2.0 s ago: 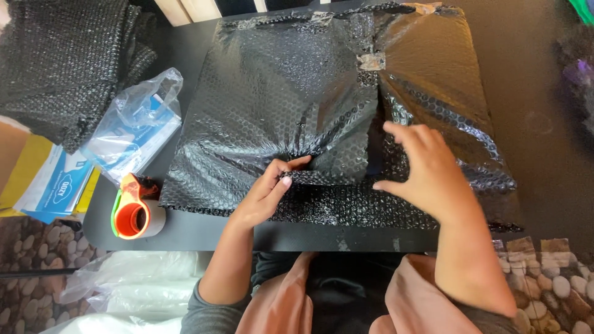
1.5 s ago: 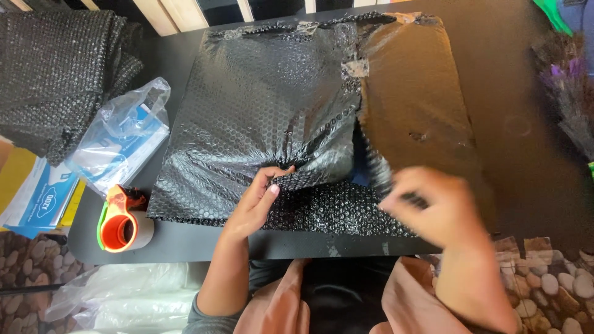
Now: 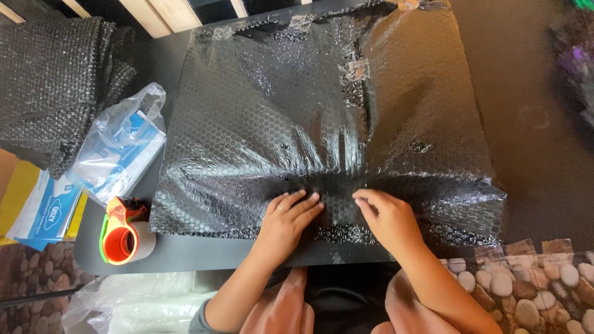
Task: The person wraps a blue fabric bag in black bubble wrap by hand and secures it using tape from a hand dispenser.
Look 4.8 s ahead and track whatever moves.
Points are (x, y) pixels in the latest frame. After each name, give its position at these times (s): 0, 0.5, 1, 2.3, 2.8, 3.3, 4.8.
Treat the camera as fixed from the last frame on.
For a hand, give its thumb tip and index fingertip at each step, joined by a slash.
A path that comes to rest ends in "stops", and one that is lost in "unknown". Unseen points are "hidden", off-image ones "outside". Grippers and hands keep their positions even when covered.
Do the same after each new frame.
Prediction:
black bubble-wrapped parcel: (327, 125) (330, 124) (327, 124) (333, 102) (332, 108) (323, 117) (331, 107)
left hand: (308, 215)/(322, 205) (309, 207)/(322, 193) (306, 228)/(312, 196) (304, 165)/(306, 161) (317, 197)/(306, 170) (317, 196)/(306, 164) (321, 199)/(316, 180)
right hand: (358, 200)/(355, 195) (332, 208)/(328, 195) (316, 219)/(323, 181) (330, 190)/(322, 165) (327, 200)/(321, 166) outside (327, 178)/(325, 171)

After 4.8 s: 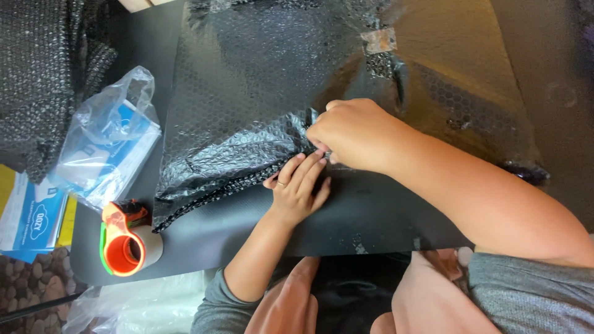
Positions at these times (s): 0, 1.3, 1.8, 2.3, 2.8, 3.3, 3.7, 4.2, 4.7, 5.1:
black bubble-wrapped parcel: (339, 79) (387, 67) (387, 76) (378, 80) (373, 94) (378, 86) (392, 92) (373, 98) (370, 100) (405, 91)
clear tape strip: (546, 239) (546, 239) (546, 239) (546, 239) (546, 239) (546, 239) (546, 239) (561, 245) (578, 252) (458, 228)
left hand: (329, 180)/(323, 160) (208, 241)/(201, 204) (266, 256)/(254, 212) (278, 236)/(263, 237) (295, 228)/(298, 207) (277, 214)/(267, 202) (266, 202)/(250, 200) (269, 206)/(262, 205) (274, 205)/(268, 204) (279, 197)/(274, 197)
right hand: (337, 158)/(335, 150) (400, 145)/(391, 125) (296, 218)/(290, 215) (320, 218)/(302, 207) (325, 228)/(329, 234) (284, 187)/(291, 191) (327, 192)/(329, 180) outside (587, 258)/(592, 262) (417, 274)/(437, 265)

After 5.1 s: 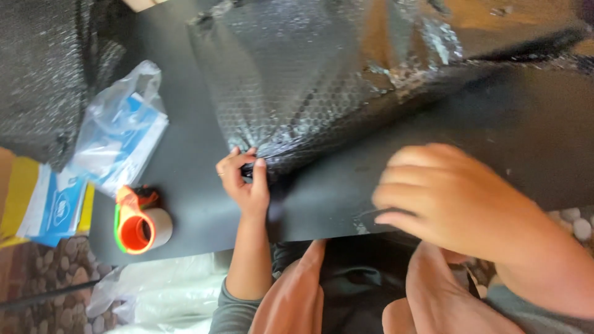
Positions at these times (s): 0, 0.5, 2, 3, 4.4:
black bubble-wrapped parcel: (371, 51) (360, 33) (311, 72) (310, 85) (314, 74)
clear tape strip: (436, 187) (264, 156) (175, 117) stops
left hand: (257, 162)/(253, 161) (259, 161)/(253, 162) (200, 151)/(161, 102) (362, 213)/(370, 207) (415, 214)/(392, 170)
right hand: (376, 217)/(396, 209) (269, 151)/(236, 118) (453, 211)/(430, 205) (413, 200)/(400, 198) (507, 223)/(506, 223)

